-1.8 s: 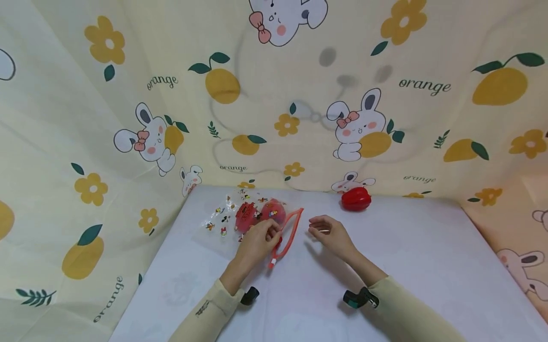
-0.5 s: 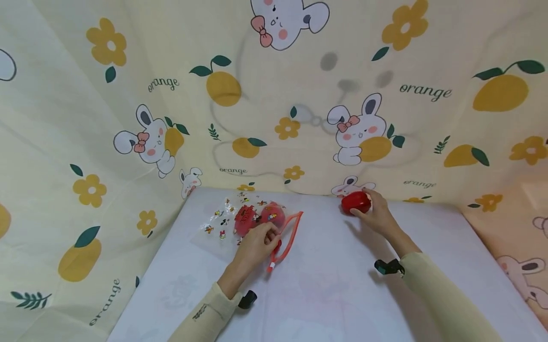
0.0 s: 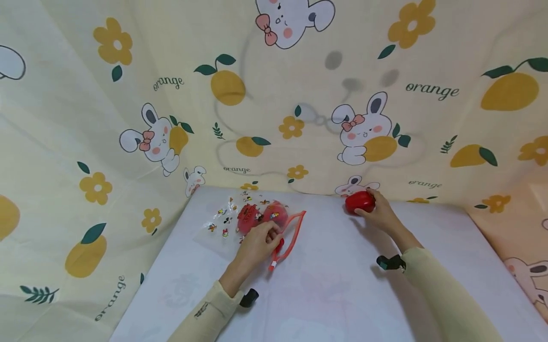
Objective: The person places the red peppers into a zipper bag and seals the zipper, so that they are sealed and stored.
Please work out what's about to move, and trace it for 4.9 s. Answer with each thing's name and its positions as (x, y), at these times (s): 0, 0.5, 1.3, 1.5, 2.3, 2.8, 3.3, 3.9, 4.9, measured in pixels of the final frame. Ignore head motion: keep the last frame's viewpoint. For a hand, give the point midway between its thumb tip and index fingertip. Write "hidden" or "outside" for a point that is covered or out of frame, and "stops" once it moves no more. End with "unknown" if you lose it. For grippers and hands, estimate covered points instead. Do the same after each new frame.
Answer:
red bell pepper: (360, 203) (358, 205) (356, 209) (353, 211) (337, 219) (326, 228) (314, 239) (303, 246) (296, 246)
right hand: (366, 199) (369, 203) (367, 209) (363, 210) (350, 219) (338, 228) (326, 238) (315, 244) (309, 247)

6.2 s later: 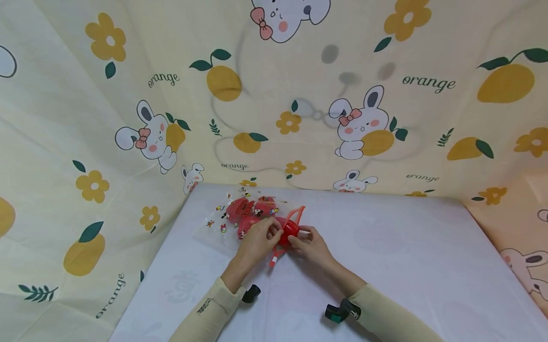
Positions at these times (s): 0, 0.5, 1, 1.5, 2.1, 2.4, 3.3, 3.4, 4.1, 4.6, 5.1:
red bell pepper: (285, 233) (281, 230) (276, 229) (272, 228) (269, 225) stops
left hand: (286, 232) (286, 232) (286, 232) (287, 232) (287, 232) (285, 233) (274, 249) (273, 251) (270, 262) stops
right hand: (299, 233) (298, 233) (294, 231) (292, 232) (289, 233) (293, 236) (291, 259) (290, 260) (280, 264) stops

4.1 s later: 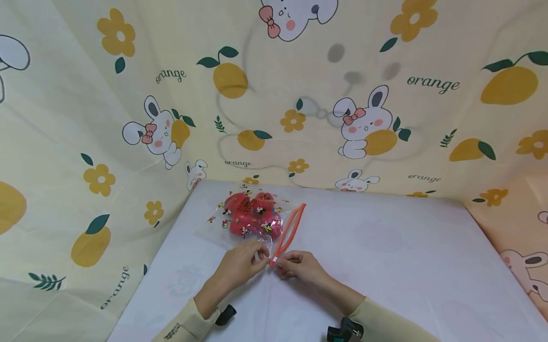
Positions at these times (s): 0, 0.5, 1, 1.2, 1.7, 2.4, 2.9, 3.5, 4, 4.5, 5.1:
right hand: (282, 261) (280, 261) (279, 260) (278, 259) (277, 260) (277, 258) (278, 257) (281, 252) (286, 245) (289, 239) (292, 234)

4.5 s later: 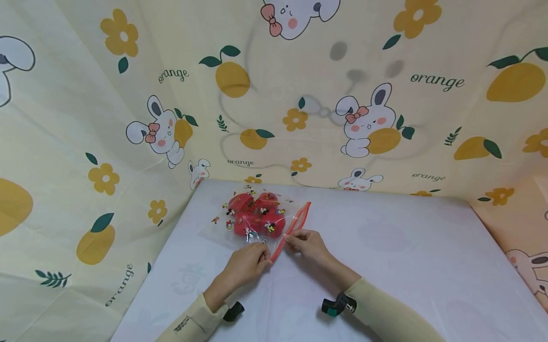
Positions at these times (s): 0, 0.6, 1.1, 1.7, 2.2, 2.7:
right hand: (292, 238) (294, 233) (292, 231) (299, 225) (304, 218) (309, 210)

